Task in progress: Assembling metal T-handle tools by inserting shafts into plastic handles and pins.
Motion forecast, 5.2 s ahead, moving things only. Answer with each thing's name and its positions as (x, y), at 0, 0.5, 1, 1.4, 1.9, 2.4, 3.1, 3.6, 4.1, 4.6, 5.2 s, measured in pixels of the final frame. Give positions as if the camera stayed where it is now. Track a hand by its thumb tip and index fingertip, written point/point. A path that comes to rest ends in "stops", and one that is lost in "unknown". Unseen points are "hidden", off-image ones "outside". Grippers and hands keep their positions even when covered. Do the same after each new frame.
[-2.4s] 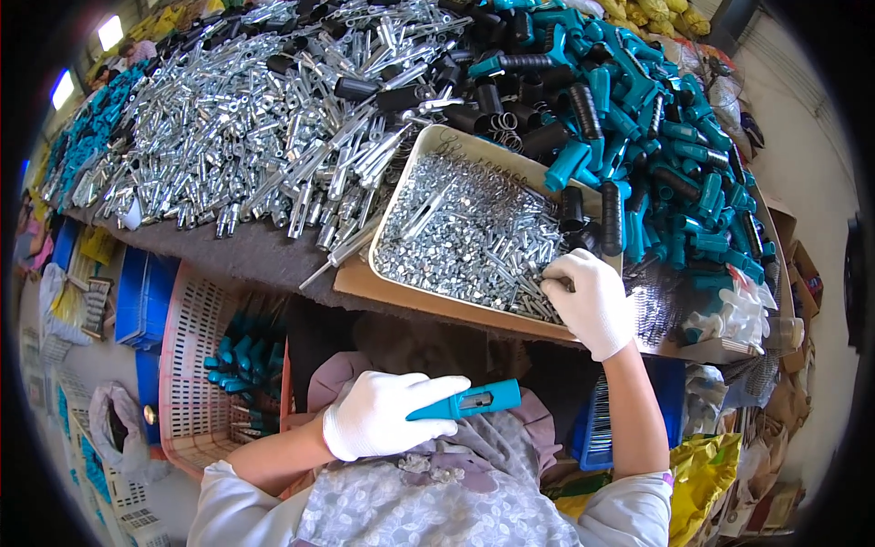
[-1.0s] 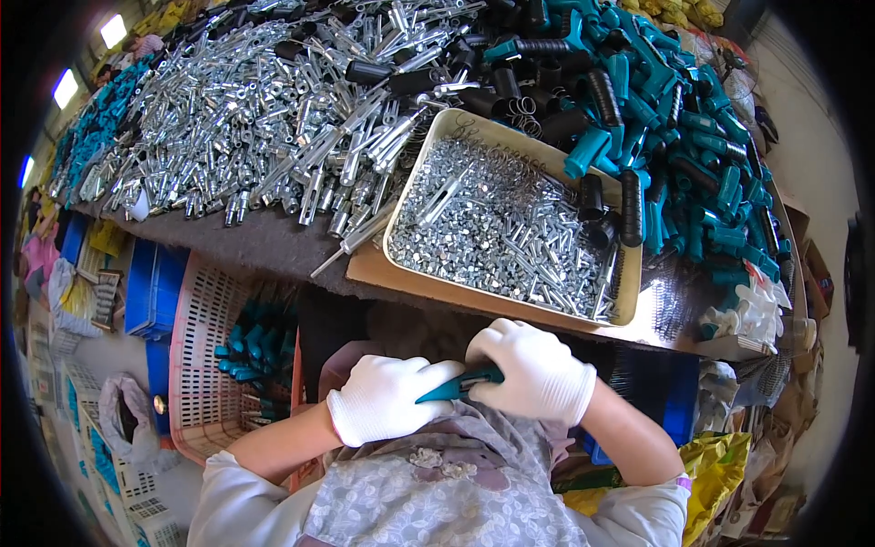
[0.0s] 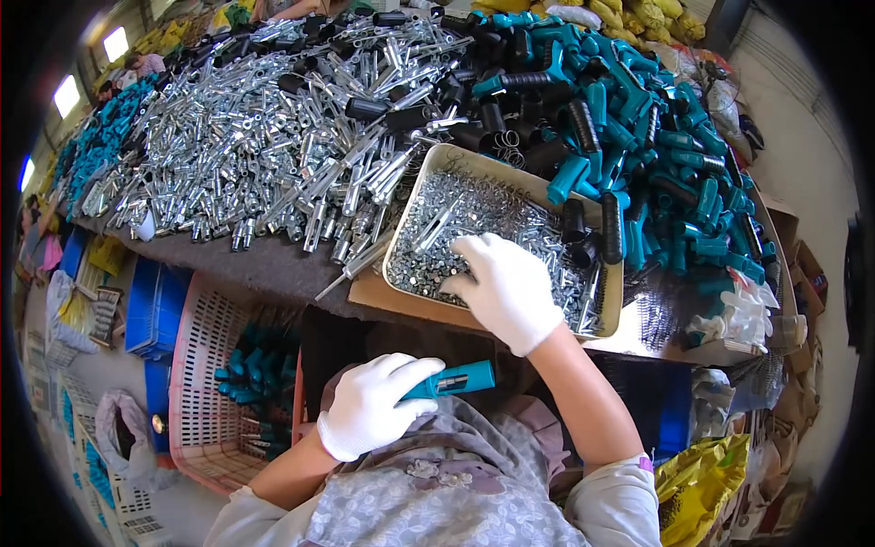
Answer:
teal plastic barrel with metal shaft: (451, 382) (438, 367) (417, 372) (418, 378) (443, 361) (428, 343) (437, 314) (464, 340) (454, 339) (467, 350) (467, 383)
black plastic sleeve: (574, 220) (574, 220) (574, 220) (574, 220) (574, 220) (574, 220) (574, 220) (574, 220) (575, 210) (598, 240) (483, 358)
left hand: (433, 404)/(440, 364) (421, 394)/(423, 350) (404, 373)/(427, 319) (422, 396)/(423, 332) (423, 392)/(426, 354) (420, 378)/(410, 333) (425, 360)/(425, 316) (450, 381)/(448, 336) (432, 362)/(458, 338) (453, 370)/(462, 346) (476, 387)/(478, 346)
right hand: (453, 277)/(466, 263) (480, 265)/(477, 256) (432, 366)/(434, 356) (450, 387)/(431, 360) (465, 276)/(472, 276) (465, 277)/(474, 273) (432, 339)/(454, 327) (450, 365)/(457, 325) (574, 215)/(587, 216) (592, 250)/(614, 214) (478, 382)/(511, 320)

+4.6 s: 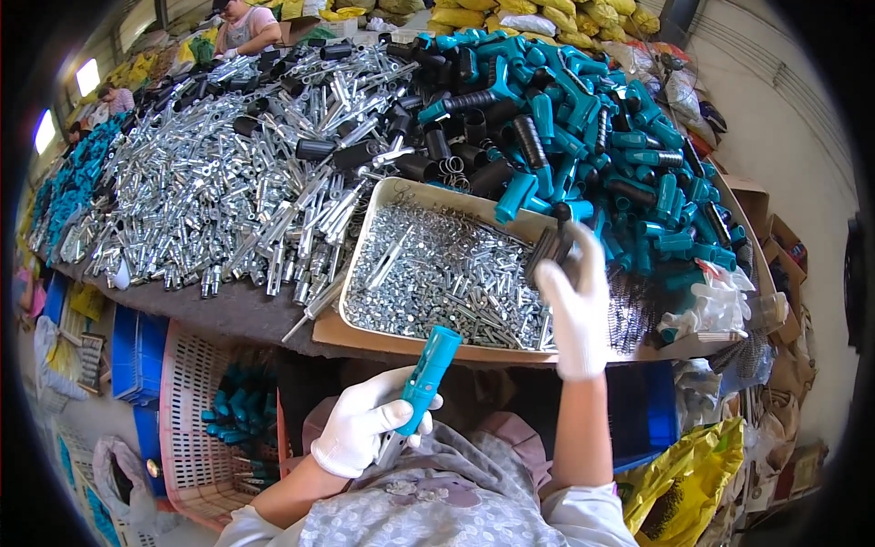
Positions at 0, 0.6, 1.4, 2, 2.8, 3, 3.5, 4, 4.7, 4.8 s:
teal plastic barrel with metal shaft: (427, 379) (429, 411) (438, 437) (431, 437) (412, 416) (414, 413) (387, 412) (369, 425) (371, 451) (368, 445)
black plastic sleeve: (548, 256) (443, 385) (458, 430) (455, 428) (437, 405) (439, 402) (412, 398) (400, 417) (404, 455) (403, 447)
long dark coil spring: hidden hidden hidden hidden (486, 380) (484, 374) (456, 372) (442, 412) hidden hidden
teal pistol handle with black ribbed grip: (570, 215) (570, 215) (570, 215) (570, 215) (570, 215) (572, 218) (569, 295) (513, 404) (482, 432) (481, 444)
left hand: (411, 401)/(424, 374) (432, 416)/(440, 373) (464, 458)/(460, 409) (461, 460)/(457, 408) (446, 438)/(438, 380) (452, 439)/(439, 377) (423, 433)/(408, 375) (394, 449)/(395, 395) (387, 482)/(399, 459) (391, 476)/(406, 441)
right hand: (542, 267)/(563, 227) (441, 408)/(466, 346) (556, 314)/(570, 311) (547, 300)/(559, 303) (491, 376)/(480, 341) (552, 234)/(587, 200) (577, 313)/(569, 261) (511, 417)/(491, 382) (463, 457)/(430, 450) (457, 460)/(432, 434)

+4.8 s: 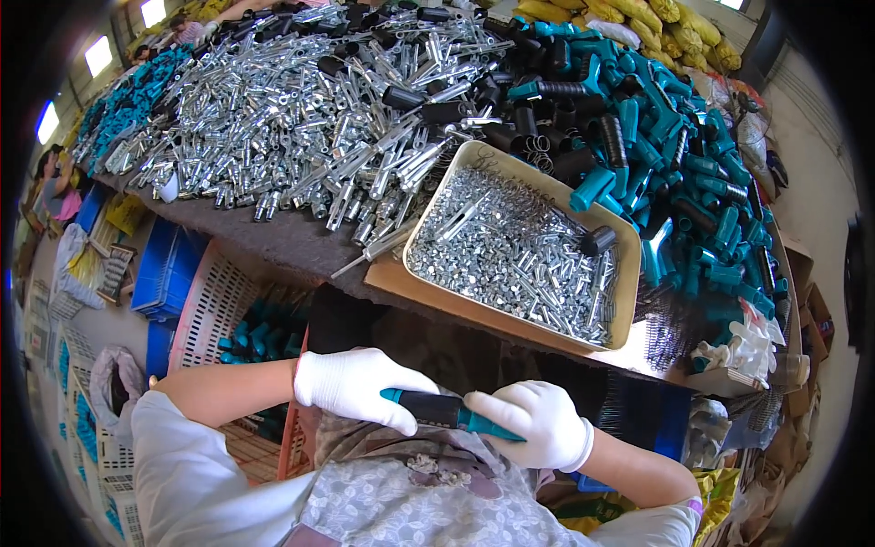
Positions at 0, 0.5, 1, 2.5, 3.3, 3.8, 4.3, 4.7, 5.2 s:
teal plastic barrel with metal shaft: (396, 399) (402, 359) (386, 409) (366, 389) (431, 384) (443, 387) (450, 394) (450, 384) (460, 402)
black plastic sleeve: (431, 409) (440, 376) (421, 418) (399, 397) hidden hidden hidden hidden hidden
teal pistol handle with black ribbed grip: (513, 421) (507, 416) (521, 427) (466, 407) (456, 433) (536, 402) (536, 408) (553, 408) (534, 411)
short metal nozzle: hidden hidden hidden hidden (262, 192) (376, 348) (392, 358) (387, 356) (386, 365)
left hand: (412, 436)/(434, 404) (399, 356)/(444, 336) (391, 400)/(398, 381) (374, 394)/(375, 383) (284, 209)/(279, 194) (386, 354)/(390, 346) (401, 367)/(402, 355) (395, 351)/(396, 357) (396, 381)/(404, 361)
right hand: (481, 433)/(467, 400) (488, 424)/(469, 367) (593, 363)/(550, 332) (440, 366)/(450, 359) (419, 395)/(414, 360) (429, 394)/(432, 355) (425, 401)/(433, 374) (425, 386)/(437, 361) (433, 410)/(435, 378)

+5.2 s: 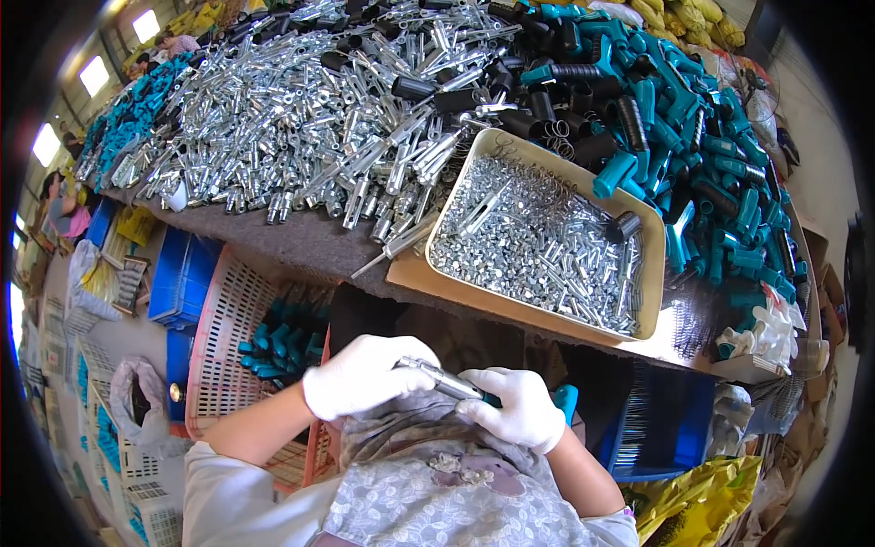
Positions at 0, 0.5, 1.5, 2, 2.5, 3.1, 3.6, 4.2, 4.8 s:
teal plastic barrel with metal shaft: (489, 399) (499, 399) (501, 401) (539, 382) (466, 391) (476, 383) hidden hidden (264, 292)
black plastic sleeve: hidden hidden hidden (483, 394) (439, 411) (458, 390) (458, 384) (366, 353) (251, 304)
teal pistol handle with black ribbed grip: (563, 405) (569, 401) (575, 400) (418, 410) hidden hidden hidden hidden (229, 324)
short metal nozzle: (413, 365) (431, 376) (433, 378) (637, 349) hidden hidden hidden hidden hidden
left hand: (424, 382)/(431, 360) (431, 395)/(446, 379) (436, 404)/(449, 393) (425, 435)/(447, 378) (448, 412)/(462, 373) (474, 390)/(470, 363) (465, 395)/(455, 380) (474, 389)/(468, 379) (237, 353)/(219, 326)
right hand: (462, 408)/(463, 375) (470, 412)/(470, 381) (472, 414)/(473, 379) (656, 349)/(624, 347) (476, 350)/(478, 345) (456, 353)/(456, 350) (454, 347)/(453, 344) (461, 351)/(466, 348) (500, 354)/(488, 355)

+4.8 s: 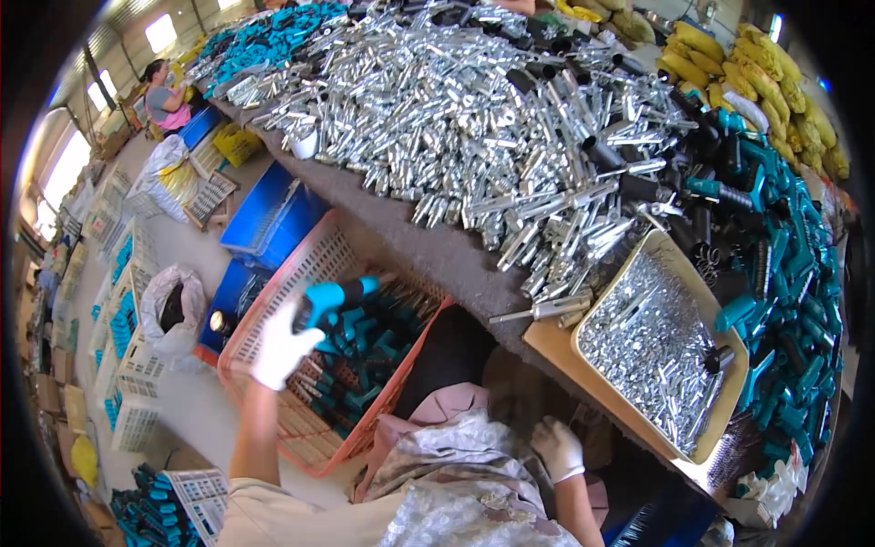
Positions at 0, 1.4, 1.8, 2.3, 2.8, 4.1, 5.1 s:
slotted metal shaft: hidden hidden hidden (518, 196) (541, 375) (516, 409) (622, 342)
short wire coil spring: hidden hidden hidden hidden hidden (731, 318) (703, 379)
left hand: (317, 333)/(307, 299) (530, 254)/(537, 233) (531, 227)/(537, 203) (489, 223)/(499, 189) (539, 362)/(542, 342) (523, 437)/(558, 386) (602, 364)/(609, 363)
right hand: (558, 423)/(546, 419) (683, 233)/(677, 223) (634, 150)/(630, 149) (632, 140)/(629, 137) (523, 430)/(541, 412) (727, 336)/(725, 339) (719, 384)/(704, 370)

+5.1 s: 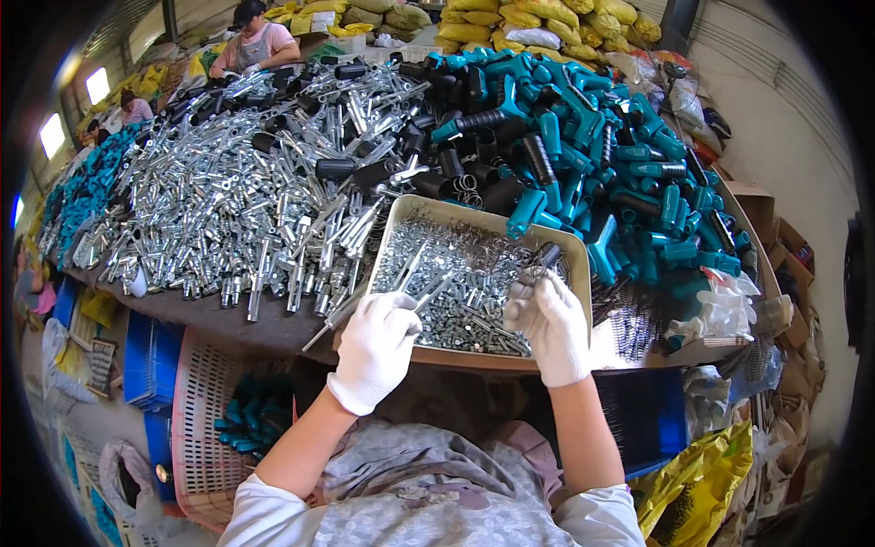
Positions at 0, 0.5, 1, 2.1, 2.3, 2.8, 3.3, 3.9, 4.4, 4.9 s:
slotted metal shaft: (421, 301) (419, 303) (418, 306) (431, 407) (439, 425) (434, 427) (439, 435) (461, 420) (409, 401) (417, 428)
short wire coil spring: (526, 284) (526, 301) hidden (461, 413) (475, 423) (477, 425) (477, 430) (495, 400) (438, 375) (455, 415)
thin metal firing pin rod: hidden hidden hidden hidden hidden hidden hidden (508, 431) (457, 428) (514, 411)
left hand: (414, 328)/(414, 325) (464, 310)/(486, 278) (420, 231)/(419, 208) (410, 408)/(430, 391) (433, 437)/(442, 402) (446, 441)/(446, 418) (447, 447)/(452, 422) (460, 445)/(463, 406) (412, 421)/(405, 388) (420, 445)/(419, 415)
right hand: (546, 279)/(524, 277) (543, 305)/(517, 305) (546, 287)/(550, 277) (483, 424)/(473, 417) (488, 430)/(478, 419) (589, 414)/(585, 410) (597, 420)/(593, 414) (532, 430)/(531, 419) (458, 438)/(457, 419) (533, 415)/(533, 407)

